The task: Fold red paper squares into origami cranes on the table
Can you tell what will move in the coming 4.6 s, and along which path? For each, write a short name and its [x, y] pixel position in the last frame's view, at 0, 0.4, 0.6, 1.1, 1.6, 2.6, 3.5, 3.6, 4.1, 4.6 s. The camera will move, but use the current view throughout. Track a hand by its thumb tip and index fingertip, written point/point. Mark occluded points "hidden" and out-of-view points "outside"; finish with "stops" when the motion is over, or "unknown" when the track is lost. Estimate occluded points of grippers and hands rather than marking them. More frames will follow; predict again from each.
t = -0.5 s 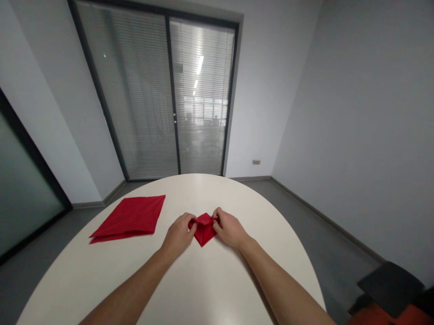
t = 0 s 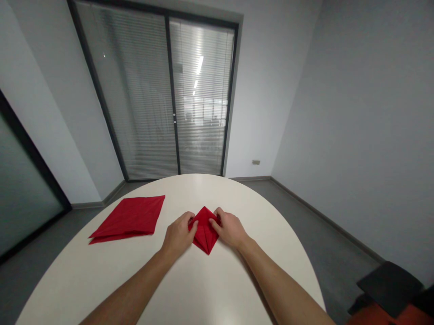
partly folded red origami paper: [205, 230] [204, 231] [204, 231] [205, 232] [205, 232] [201, 235] [204, 231] [204, 230] [205, 233] [208, 241]
left hand: [195, 222]/[196, 221] [194, 223]/[195, 223] [195, 223]/[196, 223] [193, 224]/[197, 218] [195, 224]/[196, 218] [193, 215]/[196, 216] [196, 218]/[196, 211] [195, 218]/[195, 211] [197, 218]/[199, 216] [201, 222]/[207, 221]
right hand: [212, 219]/[215, 220] [210, 220]/[214, 222] [209, 222]/[213, 223] [213, 225]/[211, 220] [213, 219]/[213, 220] [209, 222]/[210, 224] [201, 233]/[206, 215] [203, 233]/[206, 215] [206, 218]/[205, 211] [209, 215]/[205, 216]

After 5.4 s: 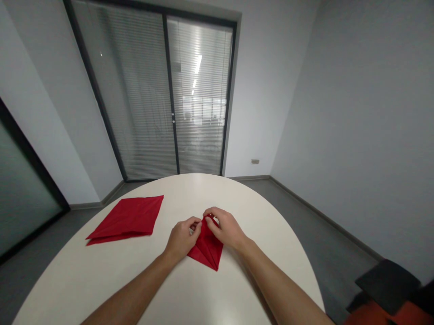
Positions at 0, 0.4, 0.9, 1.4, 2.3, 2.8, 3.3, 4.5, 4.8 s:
partly folded red origami paper: [207, 245] [207, 245] [201, 234] [199, 239] [203, 234] [201, 228] [202, 226] [204, 221] [205, 221]
left hand: [200, 224]/[205, 224] [201, 222]/[202, 224] [191, 220]/[190, 214] [189, 223]/[196, 217] [195, 229]/[201, 219] [194, 228]/[197, 214] [199, 230]/[200, 218] [196, 226]/[199, 227] [194, 228]/[200, 227]
right hand: [209, 220]/[203, 218] [205, 216]/[204, 208] [203, 235]/[205, 210] [204, 234]/[198, 226] [206, 229]/[199, 222] [196, 243]/[200, 219] [204, 233]/[205, 214] [210, 223]/[208, 227] [212, 223]/[206, 224]

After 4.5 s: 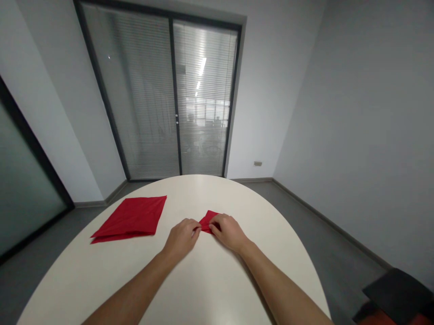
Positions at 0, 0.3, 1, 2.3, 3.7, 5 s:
partly folded red origami paper: [206, 223] [206, 223] [205, 227] [197, 221] [198, 222] [202, 224]
right hand: [212, 226]/[210, 229] [214, 226]/[208, 226] [209, 235]/[207, 229] [210, 231]/[208, 231] [203, 239]/[209, 219] [212, 228]/[207, 224]

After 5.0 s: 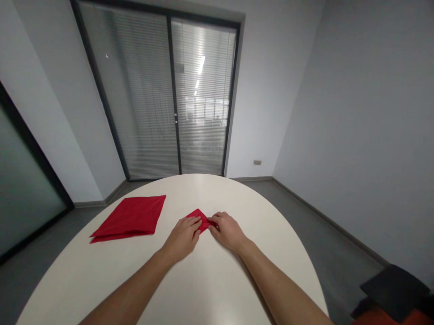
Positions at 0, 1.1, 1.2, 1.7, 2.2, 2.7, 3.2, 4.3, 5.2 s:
right hand: [211, 226]/[206, 222] [210, 228]/[205, 228] [210, 227]/[205, 227] [208, 230]/[203, 226] [209, 227]/[204, 226] [205, 234]/[201, 233] [202, 245]/[203, 231] [208, 236]/[208, 235] [213, 225]/[210, 226]

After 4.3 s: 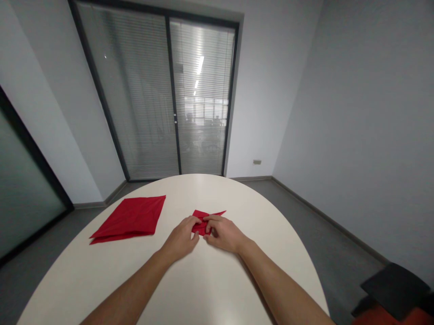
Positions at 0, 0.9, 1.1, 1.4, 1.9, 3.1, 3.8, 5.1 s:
left hand: [195, 232]/[202, 226] [196, 230]/[202, 229] [197, 231]/[204, 230] [197, 231]/[204, 230] [193, 235]/[206, 223] [196, 215]/[198, 217] [192, 222]/[191, 227] [199, 229]/[203, 229]
right hand: [208, 237]/[209, 235] [213, 225]/[210, 226] [214, 224]/[208, 220] [207, 234]/[207, 219] [215, 223]/[209, 223] [214, 213]/[213, 212] [212, 224]/[210, 222] [214, 227]/[214, 229]

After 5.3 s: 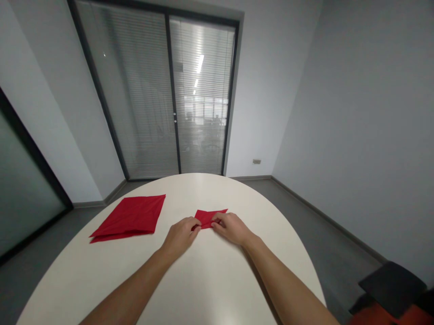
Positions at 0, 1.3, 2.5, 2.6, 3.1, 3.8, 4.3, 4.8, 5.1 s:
partly folded red origami paper: [206, 219] [206, 220] [198, 221] [199, 222] [197, 221] [199, 220] [199, 220] [196, 218] [197, 215]
left hand: [198, 226]/[202, 227] [196, 233]/[208, 228] [199, 237]/[205, 224] [198, 236]/[205, 222] [197, 235]/[204, 221] [198, 224]/[203, 220] [195, 224]/[204, 217] [186, 222]/[195, 213] [196, 230]/[204, 218]
right hand: [214, 224]/[212, 224] [214, 222]/[210, 222] [214, 227]/[207, 224] [212, 226]/[207, 223] [209, 228]/[208, 231] [211, 223]/[211, 227] [212, 223]/[206, 221] [208, 229]/[201, 222] [204, 234]/[201, 221]

